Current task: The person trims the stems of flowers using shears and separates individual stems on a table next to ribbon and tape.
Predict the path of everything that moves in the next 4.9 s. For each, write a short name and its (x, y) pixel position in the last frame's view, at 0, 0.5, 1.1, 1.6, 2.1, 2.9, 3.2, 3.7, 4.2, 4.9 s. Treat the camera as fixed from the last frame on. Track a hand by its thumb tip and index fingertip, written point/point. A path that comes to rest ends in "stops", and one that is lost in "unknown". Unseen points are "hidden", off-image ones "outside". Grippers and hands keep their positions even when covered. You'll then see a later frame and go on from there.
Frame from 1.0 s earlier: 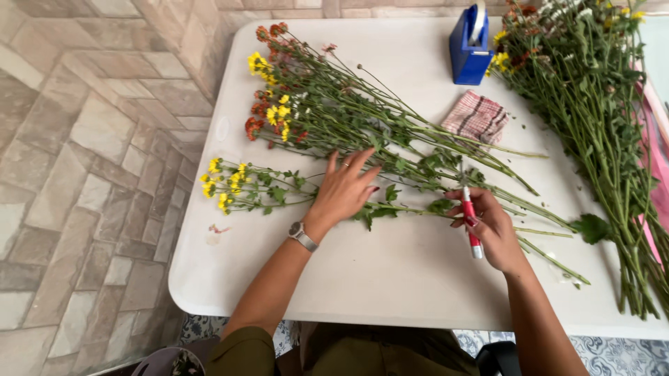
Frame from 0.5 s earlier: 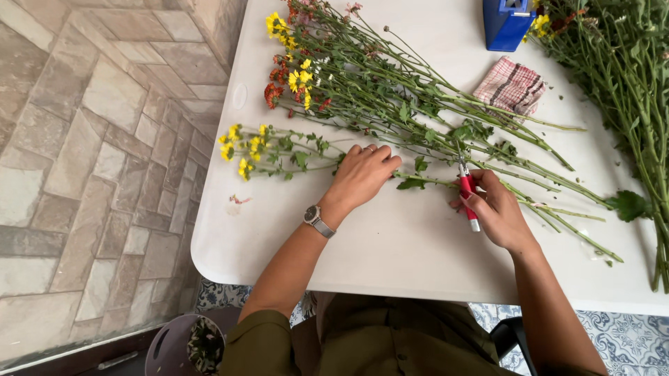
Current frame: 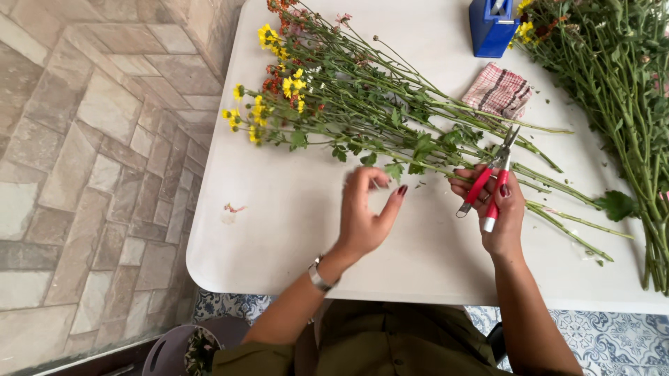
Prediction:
red-handled pruning shears: (495, 179) (491, 199) (524, 193) (515, 198) (484, 198) (472, 191) (480, 194) (486, 209) (508, 196) (551, 192)
yellow chrysanthemum stem: (376, 149) (361, 152) (352, 149) (382, 153) (351, 150) (332, 127) (332, 128) (350, 137) (352, 137) (361, 141)
left hand: (402, 193)/(387, 182) (348, 151)/(352, 142) (337, 150)/(343, 141) (380, 159)/(383, 158) (410, 158)/(405, 158) (417, 151)/(418, 149) (404, 144)/(403, 143) (383, 136)/(381, 140) (385, 140)/(384, 141) (387, 141)/(385, 146)
right hand: (500, 184)/(482, 169) (479, 224)/(487, 176) (525, 203)/(515, 184) (503, 213)/(515, 179) (476, 229)/(510, 189) (465, 219)/(490, 188) (471, 216)/(490, 192) (488, 224)/(482, 196) (507, 204)/(509, 179) (551, 199)/(552, 175)

